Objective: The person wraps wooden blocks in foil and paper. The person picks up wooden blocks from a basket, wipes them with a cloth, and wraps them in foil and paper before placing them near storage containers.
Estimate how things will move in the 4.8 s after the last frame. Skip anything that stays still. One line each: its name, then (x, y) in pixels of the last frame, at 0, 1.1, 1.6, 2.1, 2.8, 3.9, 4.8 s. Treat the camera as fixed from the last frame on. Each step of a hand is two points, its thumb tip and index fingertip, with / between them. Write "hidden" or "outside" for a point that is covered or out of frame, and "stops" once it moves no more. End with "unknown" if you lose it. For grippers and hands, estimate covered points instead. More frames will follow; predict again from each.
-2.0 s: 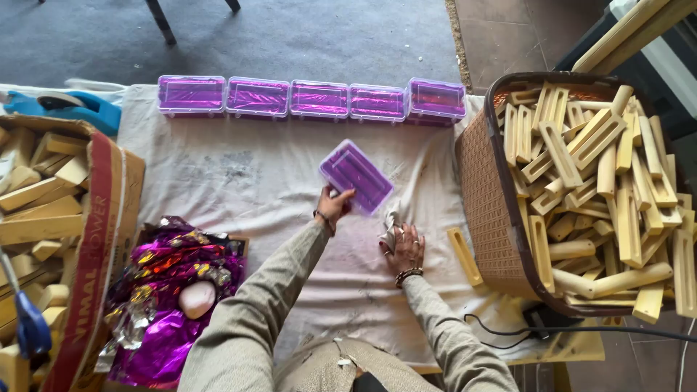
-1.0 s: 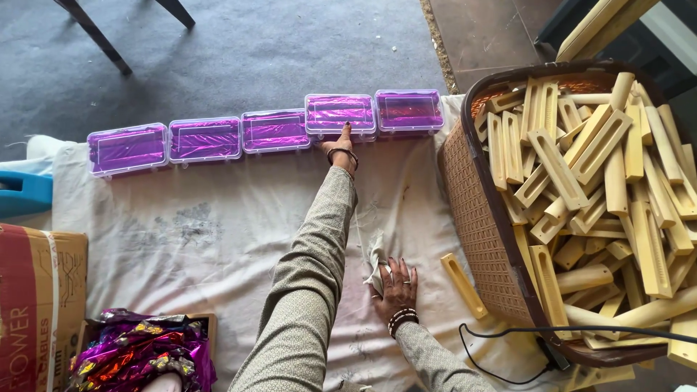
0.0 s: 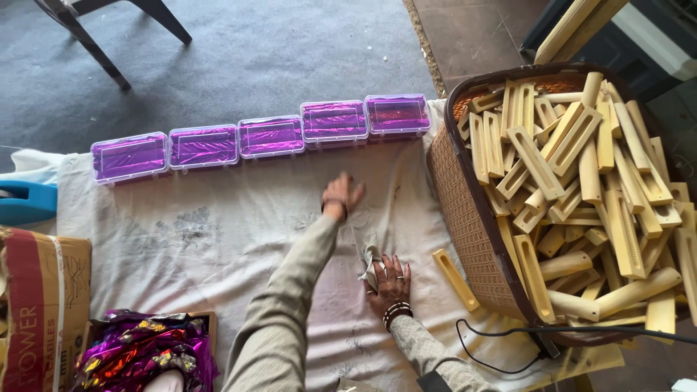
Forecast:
small white wiping cloth: (370, 265) (325, 318) (307, 348) (305, 347) (305, 344) (301, 341) (375, 346)
left hand: (364, 188)/(347, 177) (327, 317)/(334, 313) (307, 355)/(303, 336) (305, 353)/(301, 333) (305, 352)/(301, 332) (300, 349)/(296, 331) (375, 372)/(379, 332)
right hand: (366, 279)/(375, 260) (323, 382)/(328, 363) (355, 259)/(354, 241) (381, 215)/(377, 214) (375, 225)/(380, 204) (406, 383)/(405, 387) outside

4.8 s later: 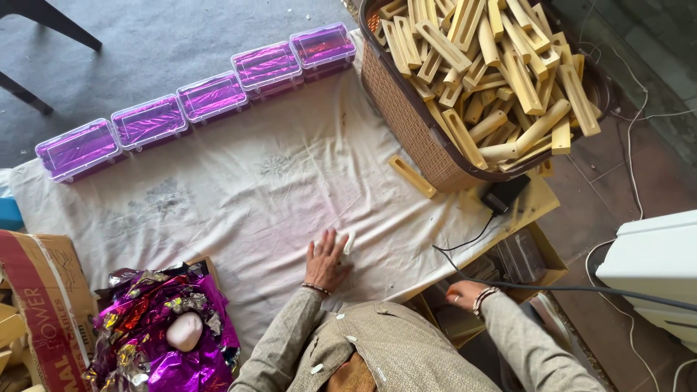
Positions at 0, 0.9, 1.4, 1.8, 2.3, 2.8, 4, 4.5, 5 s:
small white wiping cloth: (347, 246) (326, 252) (344, 257) (342, 263) (342, 263) (342, 259) (336, 250) (325, 245) (290, 232)
grooved wooden block: (443, 46) (443, 46) (443, 46) (443, 46) (443, 46) (412, 54) (255, 225) (249, 243) (299, 246)
grooved wooden block: (464, 139) (459, 127) (460, 71) (460, 23) (473, 40) hidden (260, 224) (266, 243) (266, 243)
left hand: (353, 267)/(347, 233) (315, 271)/(297, 256) (321, 273)/(301, 263) (320, 280)/(299, 270) (319, 280)/(299, 269) (317, 281)/(302, 269) (268, 240)/(253, 237) (244, 249)/(252, 252) (289, 244)/(298, 242)
right hand: (447, 298)/(449, 295) (454, 138)/(465, 125) (447, 68)/(469, 45) (454, 43)/(473, 23) (468, 60)/(484, 35) (427, 76)/(439, 51) (475, 278)/(475, 285) (323, 283)/(305, 264) (299, 237)/(299, 236)

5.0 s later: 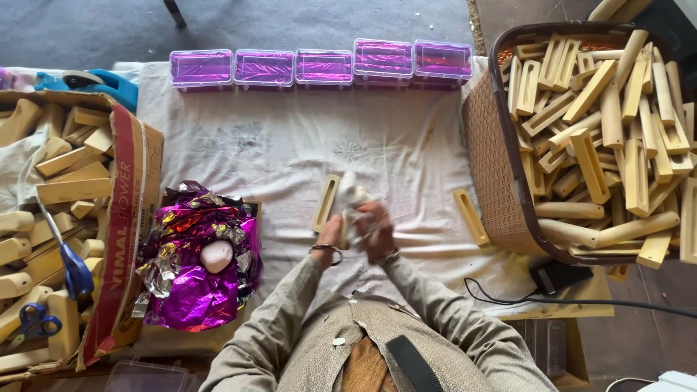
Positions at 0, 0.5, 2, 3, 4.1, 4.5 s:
small white wiping cloth: (352, 205) (396, 190) (378, 206) (389, 226) (405, 191) (361, 243)
grooved wooden block: (344, 223) (373, 208) (368, 225) (355, 235) (378, 220) (372, 254)
left hand: (337, 217)/(345, 219) (363, 218)/(372, 218) (362, 221)/(366, 222) (346, 256)/(346, 229) (363, 228)/(371, 225) (351, 241)/(356, 213)
right hand: (362, 212)/(361, 212) (409, 189)/(400, 187) (371, 195)/(374, 193) (381, 244)/(374, 227) (410, 183)/(402, 187) (358, 253)/(356, 239)

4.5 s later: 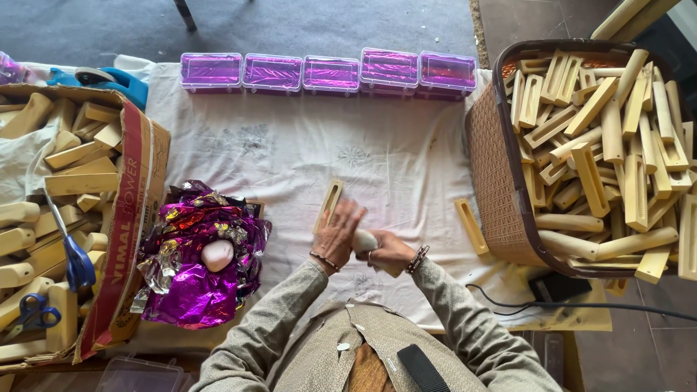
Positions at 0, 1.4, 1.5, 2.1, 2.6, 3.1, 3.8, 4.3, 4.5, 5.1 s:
small white wiping cloth: (364, 242) (374, 221) (392, 210) (367, 243) (396, 208) (409, 199) (414, 217) (422, 195) (384, 210) (409, 200)
grooved wooden block: (376, 253) (393, 211) (382, 225) (368, 224) (356, 223) (368, 210) (349, 204) stops
grooved wooden block: (328, 206) (328, 206) (328, 206) (328, 206) (328, 206) (328, 206) (375, 199) (391, 205) (376, 210) (357, 215)
left hand: (354, 239)/(360, 211) (368, 225)/(368, 224) (368, 227)/(370, 228) (359, 239)/(361, 208) (357, 236)/(356, 229) (355, 216)/(360, 220) (364, 217)/(363, 213) (380, 222)/(383, 226) (380, 234)/(373, 230) (357, 243)/(349, 224)
right hand: (361, 251)/(360, 237) (366, 222)/(371, 213) (384, 205)/(386, 203) (363, 251)/(364, 241) (376, 227)/(386, 215) (404, 194)/(410, 200) (405, 221)/(416, 211) (434, 174)/(421, 179) (374, 217)/(376, 219) (393, 212)/(403, 201)

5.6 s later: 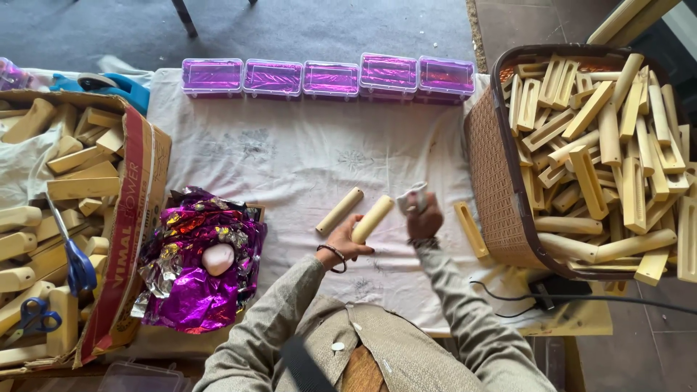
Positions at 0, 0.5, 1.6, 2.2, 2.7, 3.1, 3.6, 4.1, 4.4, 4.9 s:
small white wiping cloth: (412, 200) (417, 212) (412, 192) (377, 231) (387, 235) (389, 226) (464, 228) (426, 228) (487, 184) (521, 176)
grooved wooden block: (340, 210) (340, 210) (340, 210) (340, 210) (340, 210) (340, 210) (362, 205) (331, 206) (328, 210) (328, 210)
grooved wooden block: (372, 219) (372, 223) (376, 215) (378, 214) (363, 238) (383, 231) (363, 211) (351, 203) (346, 212) (346, 212)
flat grooved wooden block: (472, 230) (472, 230) (472, 230) (472, 230) (472, 230) (472, 230) (466, 218) (415, 213) (395, 225) (368, 217)
flat grooved wooden block: (589, 183) (589, 183) (589, 183) (589, 183) (589, 183) (589, 183) (589, 183) (589, 183) (589, 183) (517, 151)
left hand: (373, 253)/(368, 219) (365, 227)/(359, 221) (366, 222)/(370, 232) (364, 224)/(367, 225) (349, 236)/(345, 231) (373, 250)/(369, 237) (347, 236)/(338, 220) (359, 231)/(357, 195) (386, 235)/(376, 226) (360, 226)/(360, 234)
right hand: (405, 197)/(409, 199) (413, 208)/(424, 205) (402, 192)/(402, 195) (383, 214)/(373, 220) (380, 249)/(379, 239) (366, 227)/(377, 218) (461, 227)/(471, 219) (426, 229)/(431, 219) (484, 182)/(498, 175) (524, 175)/(536, 159)

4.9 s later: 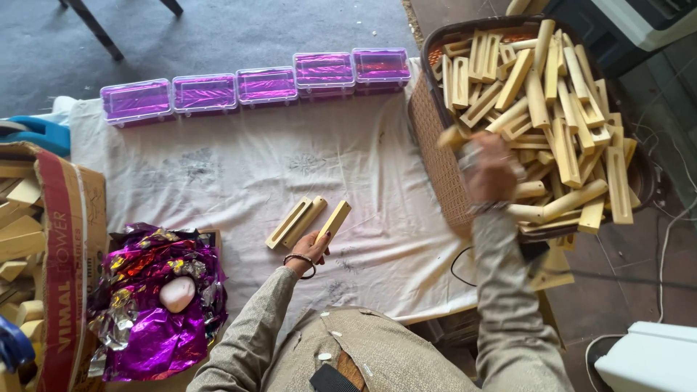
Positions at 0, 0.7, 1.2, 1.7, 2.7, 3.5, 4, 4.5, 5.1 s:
small white wiping cloth: (470, 158) (358, 202) (366, 185) (339, 231) (342, 219) (371, 176) (344, 203) (363, 173) (361, 196)
flat grooved wooden block: (457, 137) (342, 240) stops
left hand: (328, 233)/(330, 241) (338, 223)/(347, 226) (334, 223)/(343, 222) (333, 225)/(334, 196) (344, 246)/(337, 233) (352, 229)/(341, 213) (335, 224)/(335, 232) (329, 222)/(340, 229) (321, 216)/(333, 219)
right hand: (473, 157)/(481, 139) (348, 199)/(348, 196) (363, 179)/(359, 178) (334, 245)/(334, 230) (336, 214)/(338, 210) (368, 167)/(367, 167) (346, 188)/(340, 190) (357, 174)/(358, 170) (364, 190)/(367, 180)

